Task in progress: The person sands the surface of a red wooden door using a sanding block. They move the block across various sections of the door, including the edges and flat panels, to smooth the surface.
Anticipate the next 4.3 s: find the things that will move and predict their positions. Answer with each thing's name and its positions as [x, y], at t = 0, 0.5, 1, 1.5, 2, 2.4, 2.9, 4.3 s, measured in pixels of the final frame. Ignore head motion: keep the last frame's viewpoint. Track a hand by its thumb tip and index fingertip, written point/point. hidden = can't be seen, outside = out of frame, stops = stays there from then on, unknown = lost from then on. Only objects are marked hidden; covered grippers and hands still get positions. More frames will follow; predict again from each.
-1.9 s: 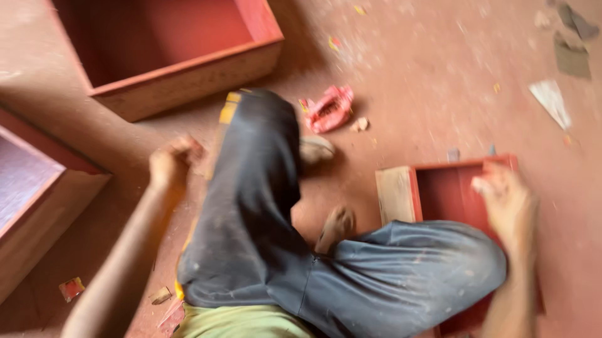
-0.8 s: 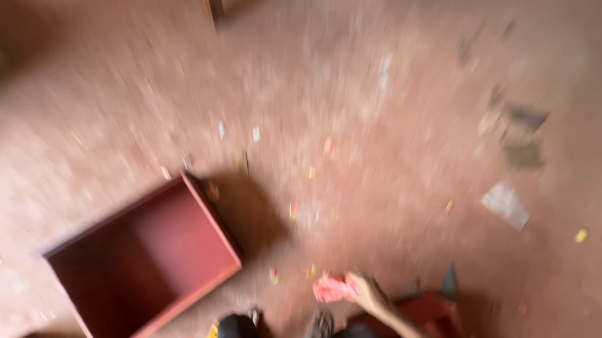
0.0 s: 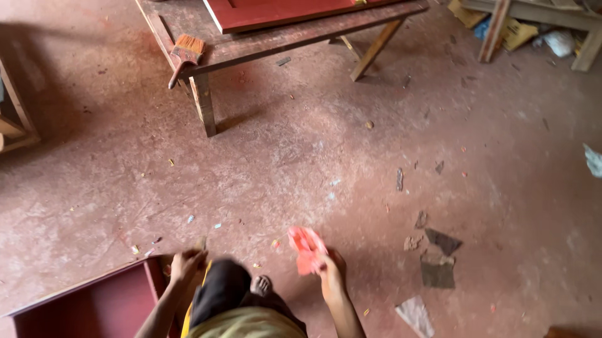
pink plastic bag: [307, 249] [248, 58] [223, 36] stops
left hand: [206, 249]/[207, 253] [228, 130]/[230, 132] [243, 52]/[239, 52] [282, 5]/[288, 10] [263, 3]/[267, 7] [249, 11]/[251, 15] [261, 39]/[262, 42] [259, 39]/[259, 43]
right hand: [320, 252]/[319, 249] [261, 55]/[261, 54] [261, 25]/[259, 19] outside outside outside outside outside

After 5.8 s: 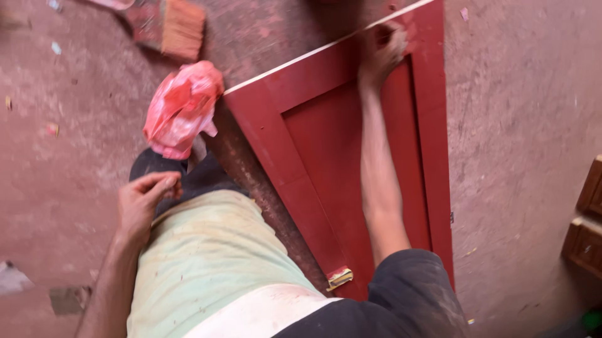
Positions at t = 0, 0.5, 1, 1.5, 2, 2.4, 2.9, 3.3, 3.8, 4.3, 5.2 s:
left hand: [170, 179]/[176, 177] [172, 172]/[177, 171] [164, 170]/[169, 169] [158, 169]/[163, 168] unknown
right hand: [358, 27]/[378, 27] [278, 83]/[278, 80] [273, 99]/[269, 86] [283, 127]/[279, 104] [284, 100]/[287, 100] [285, 122]/[280, 105] [258, 130]/[260, 123] [273, 162]/[261, 148] [279, 182]/[262, 166] [202, 287]/[198, 276] [265, 156]/[258, 153]

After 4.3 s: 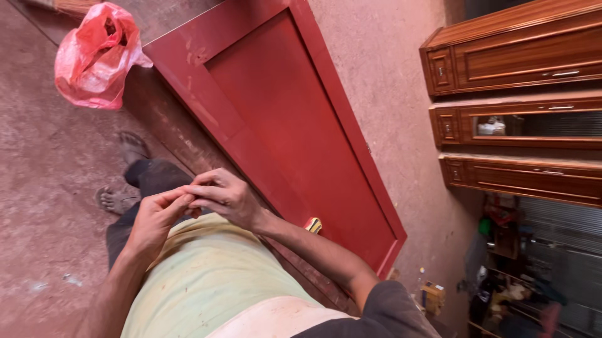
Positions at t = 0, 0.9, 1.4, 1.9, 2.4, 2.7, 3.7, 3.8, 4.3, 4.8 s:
left hand: [187, 197]/[198, 196] [161, 197]/[167, 194] [155, 199]/[160, 196] [156, 197]/[162, 195] [153, 196]/[158, 194] [155, 195]/[160, 193] [211, 220]/[215, 215] [227, 236]/[232, 231] [278, 276]/[279, 277] [294, 273]/[295, 271]
right hand: [195, 203]/[188, 188] [204, 104]/[196, 100] [211, 98]/[204, 93] [201, 107]/[196, 105] [222, 133]/[215, 134] [191, 98]/[187, 98] [228, 225]/[228, 218] [244, 242]/[245, 236] [291, 286]/[294, 278] [312, 232]/[309, 231]

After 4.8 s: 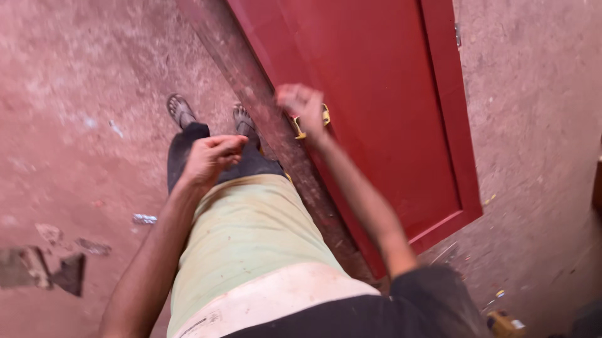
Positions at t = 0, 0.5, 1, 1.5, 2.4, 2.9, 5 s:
left hand: [235, 143]/[243, 145] [217, 173]/[223, 169] [222, 162]/[229, 160] [218, 163]/[224, 161] [225, 164]/[230, 162] [228, 162]/[233, 161] [225, 154]/[230, 152]
right hand: [282, 98]/[279, 96] outside [304, 10]/[296, 8] [296, 9]/[294, 9] outside [306, 40]/[298, 36] outside

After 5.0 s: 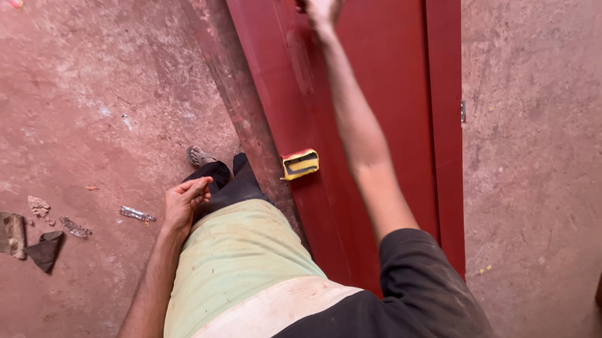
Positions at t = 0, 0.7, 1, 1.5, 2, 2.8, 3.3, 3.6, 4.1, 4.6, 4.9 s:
left hand: [202, 181]/[209, 180] [213, 222]/[218, 221] [222, 258]/[225, 256] [213, 282]/[217, 280] [240, 279]/[244, 277] [282, 245]/[280, 249] [286, 267]/[281, 269] [282, 272]/[280, 272] [274, 257]/[271, 256] stops
right hand: outside [359, 231]/[359, 228] [322, 245]/[322, 241] [309, 224]/[305, 220] [313, 221]/[312, 214] [289, 257]/[296, 248] [289, 278]/[298, 277] [286, 285]/[293, 282] [339, 332]/[343, 333] [329, 313]/[339, 318] [323, 297]/[330, 299]

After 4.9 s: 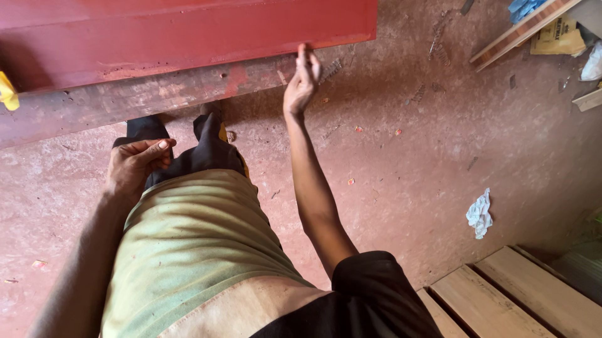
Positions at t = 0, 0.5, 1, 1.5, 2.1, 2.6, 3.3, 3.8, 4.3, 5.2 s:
left hand: [163, 145]/[170, 145] [158, 145]/[166, 147] [149, 140]/[158, 142] [139, 141]/[148, 143] [136, 143]/[146, 144] [138, 142]/[149, 143] [156, 144]/[163, 142] [153, 144]/[160, 144] [149, 147]/[155, 148] [139, 148]/[146, 150]
right hand: [296, 62]/[295, 54] [289, 69]/[293, 53] [282, 70]/[283, 64] [290, 54]/[292, 43] [288, 64]/[287, 55] [252, 70]/[247, 56] [164, 145]/[151, 135] [273, 73]/[266, 69] [228, 80]/[230, 57] [174, 97]/[155, 70]

